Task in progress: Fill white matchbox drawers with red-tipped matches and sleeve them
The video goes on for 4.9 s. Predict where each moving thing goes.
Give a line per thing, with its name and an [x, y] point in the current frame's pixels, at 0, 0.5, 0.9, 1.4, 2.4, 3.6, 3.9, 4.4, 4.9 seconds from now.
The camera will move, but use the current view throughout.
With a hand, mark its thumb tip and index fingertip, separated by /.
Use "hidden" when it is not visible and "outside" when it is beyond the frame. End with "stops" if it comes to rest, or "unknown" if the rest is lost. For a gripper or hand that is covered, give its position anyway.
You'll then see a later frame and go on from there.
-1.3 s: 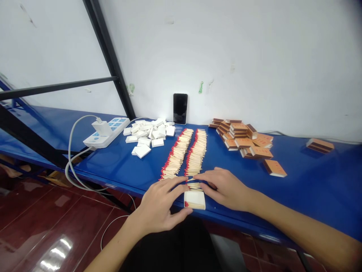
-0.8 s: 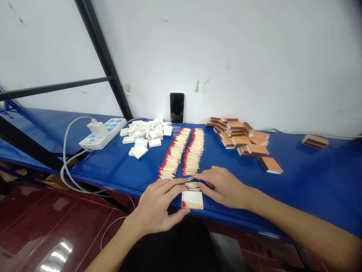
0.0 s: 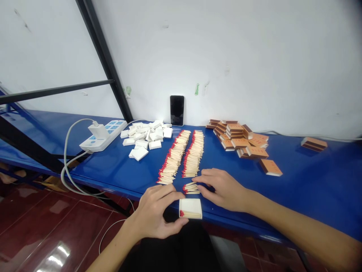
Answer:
bunch of red-tipped matches: [191, 189] [191, 189] [192, 188] [194, 186] [194, 188] [190, 203] [191, 204] [191, 209] [191, 212]
right hand: [199, 186]/[192, 185] [196, 191]/[193, 187] [197, 189]/[195, 189] [199, 187]/[197, 189] [201, 188]/[199, 189] [199, 202]/[202, 209] [197, 204]/[201, 211] [199, 197]/[197, 203] [199, 193]/[200, 193]

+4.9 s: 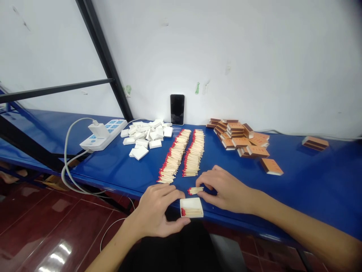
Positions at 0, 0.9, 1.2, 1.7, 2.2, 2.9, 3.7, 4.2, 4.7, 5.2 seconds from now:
white matchbox drawer: [191, 208] [191, 207] [192, 206] [192, 205] [191, 201] stops
small bundle of red-tipped matches: [196, 190] [197, 187] [197, 185] [197, 183] [192, 200] stops
left hand: [187, 216]/[184, 201] [188, 216]/[184, 201] [188, 216]/[184, 201] [188, 215]/[184, 200] [191, 209]/[185, 196] stops
right hand: [199, 192]/[200, 192] [203, 188]/[202, 188] [202, 186]/[201, 186] [201, 183]/[201, 184] [197, 196]/[198, 200] [197, 197]/[198, 202] [197, 200]/[196, 202] [201, 202]/[202, 206] [199, 203]/[196, 205] [199, 208]/[193, 207]

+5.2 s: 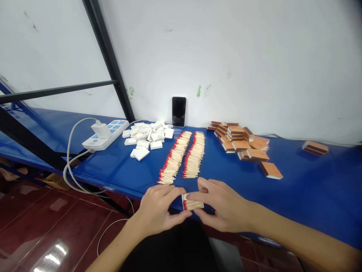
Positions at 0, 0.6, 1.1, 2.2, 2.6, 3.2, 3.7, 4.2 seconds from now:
few red-tipped matches: hidden hidden [190, 176] [190, 180] [190, 182] stops
right hand: [198, 210]/[192, 208] [199, 196]/[192, 191] [204, 185]/[194, 182] [204, 185]/[194, 183] [203, 186]/[196, 186] [202, 188]/[193, 186] [203, 186]/[193, 181] [202, 186]/[193, 180]

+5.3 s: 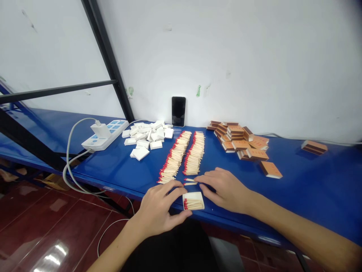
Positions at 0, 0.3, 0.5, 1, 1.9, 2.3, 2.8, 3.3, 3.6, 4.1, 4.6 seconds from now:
right hand: [201, 185]/[194, 183] [201, 186]/[195, 185] [201, 185]/[194, 184] [201, 186]/[192, 185] [201, 186]/[190, 178] [201, 187]/[190, 179] [201, 187]/[190, 180] [201, 187]/[190, 185] [202, 187]/[191, 182] [203, 186]/[191, 181] [203, 186]/[190, 177]

